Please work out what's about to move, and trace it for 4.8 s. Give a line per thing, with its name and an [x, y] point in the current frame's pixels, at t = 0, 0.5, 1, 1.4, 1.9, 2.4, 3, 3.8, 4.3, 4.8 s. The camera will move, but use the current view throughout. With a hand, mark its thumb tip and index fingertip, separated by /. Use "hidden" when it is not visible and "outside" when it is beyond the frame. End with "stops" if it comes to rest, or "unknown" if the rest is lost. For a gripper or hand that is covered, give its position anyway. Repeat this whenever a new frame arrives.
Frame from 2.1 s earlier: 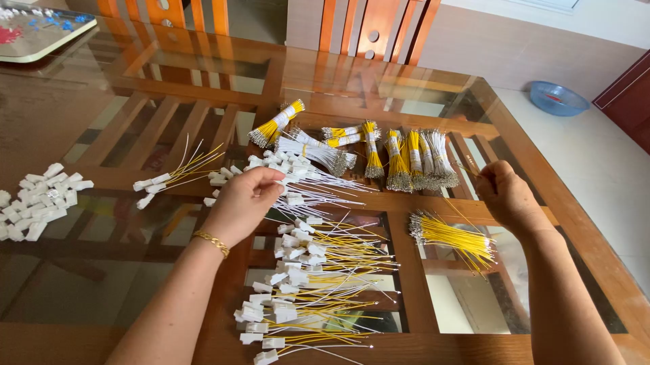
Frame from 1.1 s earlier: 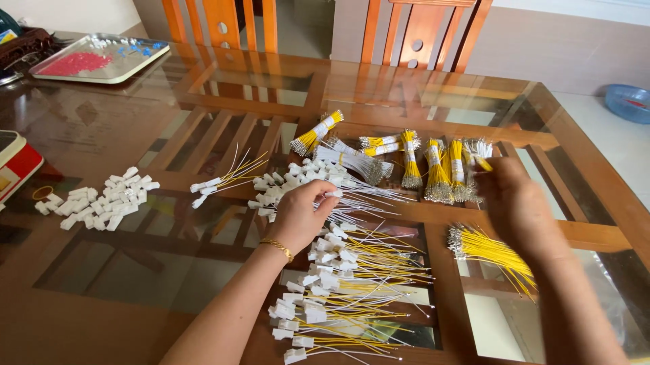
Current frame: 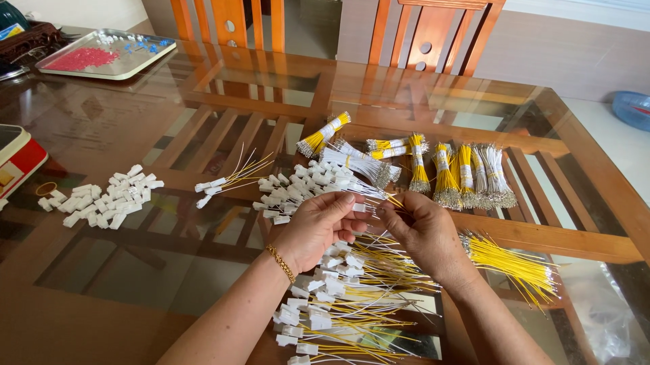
small bunch of yellow wires: [394, 202] [392, 205] [387, 206] [383, 204] [378, 208] [401, 187] [400, 198] [389, 205] [376, 211] [395, 200]
white connector with wire: hidden hidden hidden hidden hidden hidden hidden [347, 201] [363, 213] [361, 218]
left hand: [350, 196]/[362, 199] [347, 194]/[359, 195] [352, 200]/[362, 202] [355, 200]/[363, 203] [359, 205]/[362, 210] [308, 192]/[314, 185] [342, 205]/[341, 201] [348, 208]/[356, 201] [360, 218]/[363, 217] [359, 214]/[363, 212]
right hand: [383, 214]/[386, 216] [382, 217]/[384, 218] [371, 221]/[379, 221] [380, 217]/[382, 219] [377, 222]/[375, 220] [406, 200]/[397, 195] [387, 206]/[388, 206] [376, 213]/[376, 214] [370, 221]/[371, 220] [387, 202]/[382, 211]

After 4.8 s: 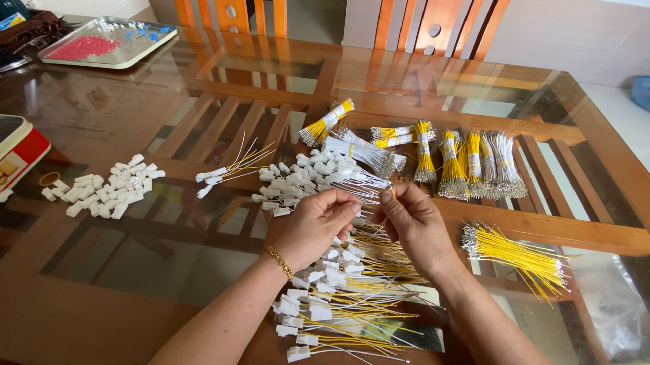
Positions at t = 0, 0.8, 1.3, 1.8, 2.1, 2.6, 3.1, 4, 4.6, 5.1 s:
small bunch of yellow wires: [392, 194] [392, 207] [387, 202] [379, 205] [379, 206] [401, 179] [399, 187] hidden hidden [353, 293]
white connector with wire: hidden hidden hidden hidden hidden hidden hidden [342, 186] [337, 200] [333, 187]
left hand: [355, 208]/[360, 205] [351, 204]/[355, 195] [354, 209]/[357, 201] [356, 213]/[360, 205] [359, 216]/[361, 209] [328, 198]/[331, 191] [344, 193]/[338, 191] [339, 197]/[341, 188] [337, 210]/[342, 201] [330, 194]/[337, 182]
right hand: [384, 196]/[379, 204] [372, 220]/[374, 217] [371, 218]/[371, 220] [371, 220]/[374, 221] [371, 219]/[375, 226] [400, 189]/[400, 193] [387, 199]/[387, 204] [381, 277]/[351, 261] unknown

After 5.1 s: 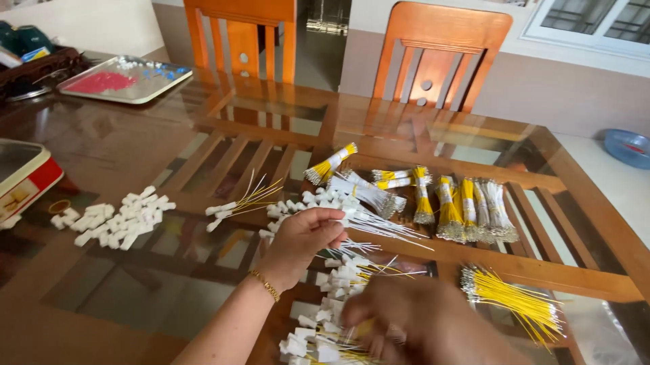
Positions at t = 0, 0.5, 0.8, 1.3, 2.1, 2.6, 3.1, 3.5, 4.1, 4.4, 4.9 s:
small bunch of yellow wires: [364, 328] [384, 229] [382, 230] [379, 231] hidden hidden hidden hidden hidden hidden hidden
white connector with wire: [340, 222] [352, 234] [349, 232] [356, 241] [355, 245] hidden hidden hidden hidden hidden hidden
white connector with wire: hidden hidden hidden hidden hidden [304, 243] [309, 203] [351, 233] [354, 237] [355, 237] [366, 259]
left hand: [337, 229]/[344, 218] [346, 233]/[354, 225] [345, 229]/[353, 220] [350, 239]/[356, 231] [329, 229]/[327, 200] [302, 250]/[300, 242] [312, 213]/[314, 198] [345, 226]/[353, 227] [346, 227]/[353, 231] [348, 228]/[353, 231] [365, 256]/[368, 256]
right hand: [378, 337]/[355, 329] [372, 242]/[373, 244] [376, 246]/[376, 244] [367, 247]/[371, 247] [377, 254]/[375, 251] [384, 245]/[379, 226] [371, 237]/[369, 235] [375, 237]/[373, 239] [367, 243]/[365, 246] [367, 242]/[366, 243] [403, 248]/[398, 243]

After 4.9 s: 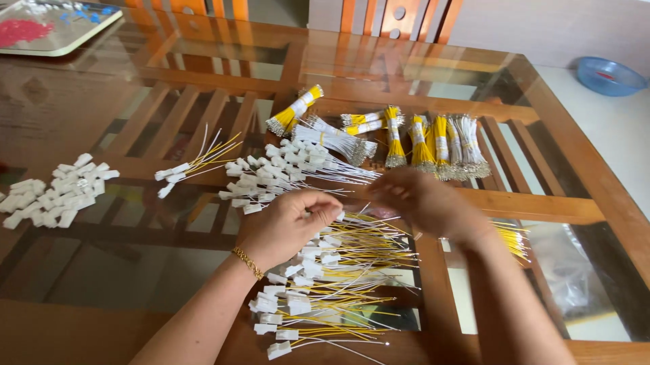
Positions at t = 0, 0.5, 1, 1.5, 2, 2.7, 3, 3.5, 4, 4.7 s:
small bunch of yellow wires: hidden [462, 225] [484, 183] [479, 172] [401, 157] [347, 177] [359, 177] [357, 179] [352, 183] [352, 183]
white connector with wire: hidden hidden hidden hidden [314, 155] [325, 184] [316, 182] [323, 184] [329, 190] [332, 197]
left hand: [337, 212]/[340, 211] [268, 183]/[273, 171] [276, 168]/[291, 167] [283, 171]/[286, 171] [304, 162]/[310, 148] [319, 189]/[323, 179] [310, 183]/[319, 167] [311, 178]/[322, 173] [316, 182]/[326, 179] [322, 189]/[330, 187]
right hand: [377, 198]/[372, 193] [455, 222]/[467, 222] [488, 193]/[487, 187] [483, 182]/[480, 179] [404, 171]/[401, 172] [333, 192]/[334, 193] [351, 186]/[348, 186] [352, 189]/[348, 189] [346, 199]/[344, 200] [348, 199]/[345, 202]

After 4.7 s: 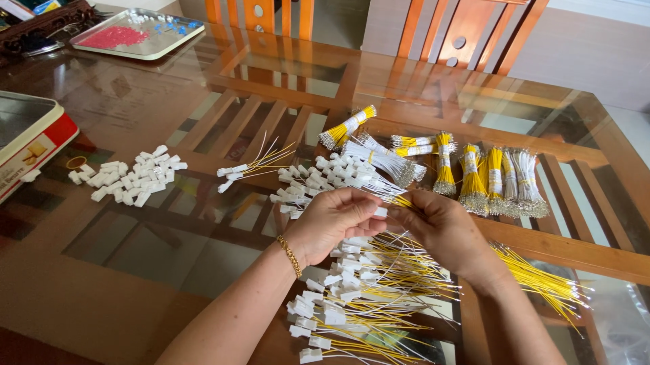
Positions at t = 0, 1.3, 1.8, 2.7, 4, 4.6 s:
small bunch of yellow wires: [401, 201] [406, 187] [406, 191] [405, 199] [396, 200] [392, 202]
left hand: [372, 203]/[378, 202] [352, 188]/[347, 185] [360, 189]/[361, 186] [361, 190]/[375, 192] [362, 191]/[368, 199] [367, 195]/[374, 201]
right hand: [395, 216]/[392, 218] [398, 204]/[397, 206] [393, 201]/[391, 205] [394, 213]/[396, 211] [389, 216]/[392, 218] [389, 218]/[390, 216]

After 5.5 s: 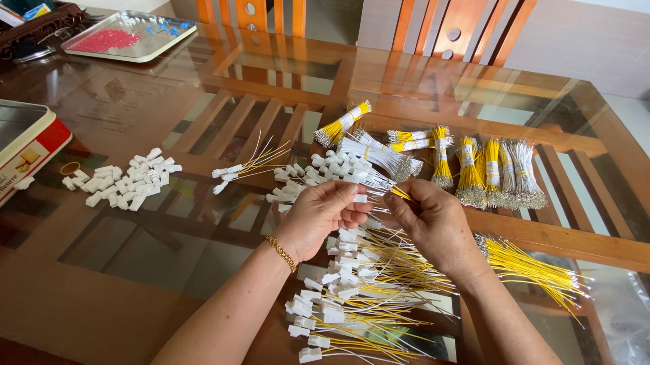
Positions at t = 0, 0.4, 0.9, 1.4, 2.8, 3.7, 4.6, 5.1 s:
small bunch of yellow wires: [399, 193] [396, 196] [393, 199] [392, 200] [438, 169] [413, 192] [413, 195] [412, 202]
white connector with wire: [360, 199] [365, 202] [366, 204] [365, 204] [372, 226] hidden hidden hidden
white connector with wire: hidden hidden hidden hidden hidden [301, 210] [332, 166] [372, 199]
left hand: [352, 186]/[363, 190] [356, 191]/[367, 195] [359, 194]/[368, 198] [357, 192]/[365, 196] [373, 214]/[377, 218] [302, 220]/[304, 208] [322, 167]/[330, 157] [363, 199]/[372, 190]
right hand: [390, 203]/[389, 204] [388, 205]/[393, 208] [387, 207]/[391, 205] [384, 210]/[386, 212] [424, 183]/[422, 185] [396, 200]/[395, 200] [389, 204]/[388, 203] [400, 211]/[399, 202]

